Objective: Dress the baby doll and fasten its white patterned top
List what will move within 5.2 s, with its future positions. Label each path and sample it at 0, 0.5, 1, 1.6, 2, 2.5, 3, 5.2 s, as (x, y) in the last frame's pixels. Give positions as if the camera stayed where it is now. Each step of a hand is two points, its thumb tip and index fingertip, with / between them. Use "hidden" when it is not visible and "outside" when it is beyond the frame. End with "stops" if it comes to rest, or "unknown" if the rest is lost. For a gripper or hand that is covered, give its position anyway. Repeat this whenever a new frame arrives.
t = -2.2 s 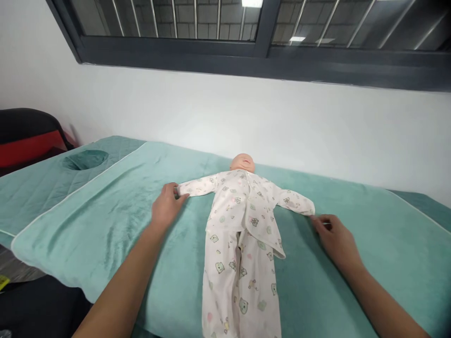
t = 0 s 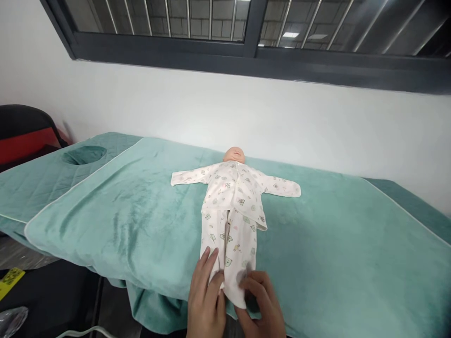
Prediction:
baby doll in white patterned pajamas: (233, 197) (231, 198) (232, 198) (231, 199) (231, 199) (231, 199) (231, 199) (239, 187)
left hand: (218, 285)/(228, 276) (207, 306)/(220, 312) (214, 305)/(222, 300) (204, 287)/(210, 276) (202, 285)/(210, 275) (210, 289)/(220, 281) (216, 292)/(224, 286) (222, 173)/(220, 168)

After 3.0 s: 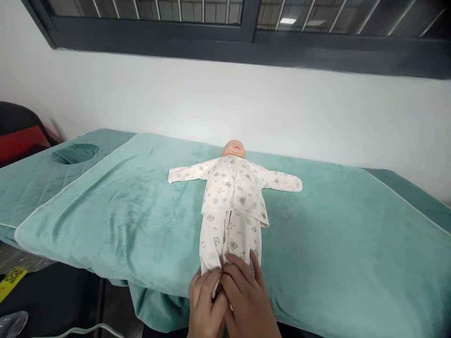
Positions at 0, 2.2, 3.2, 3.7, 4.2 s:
baby doll in white patterned pajamas: (233, 195) (239, 182) stops
left hand: (218, 290)/(226, 283) (221, 168)/(219, 163) (184, 176)/(186, 166) (182, 175)/(180, 163) (182, 176)/(182, 164)
right hand: (223, 286)/(217, 287) (260, 171)/(256, 169) (294, 178)/(296, 174) (303, 177)/(304, 172) (280, 176)/(282, 167)

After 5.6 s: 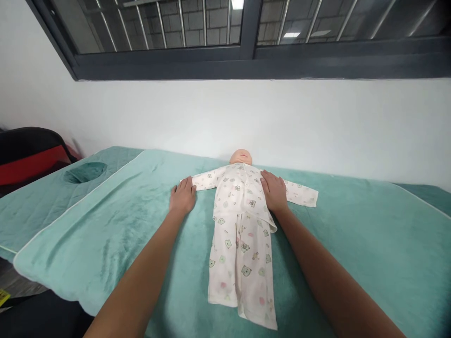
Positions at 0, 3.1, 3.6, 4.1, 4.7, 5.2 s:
crumpled white patterned garment: hidden (119, 313) (268, 280) (365, 258) (352, 236) (352, 236)
left hand: (193, 186)/(191, 177) outside/(133, 309) (244, 242)/(257, 231) (238, 174)/(242, 165) stops
right hand: (263, 180)/(260, 173) outside/(165, 258) unknown

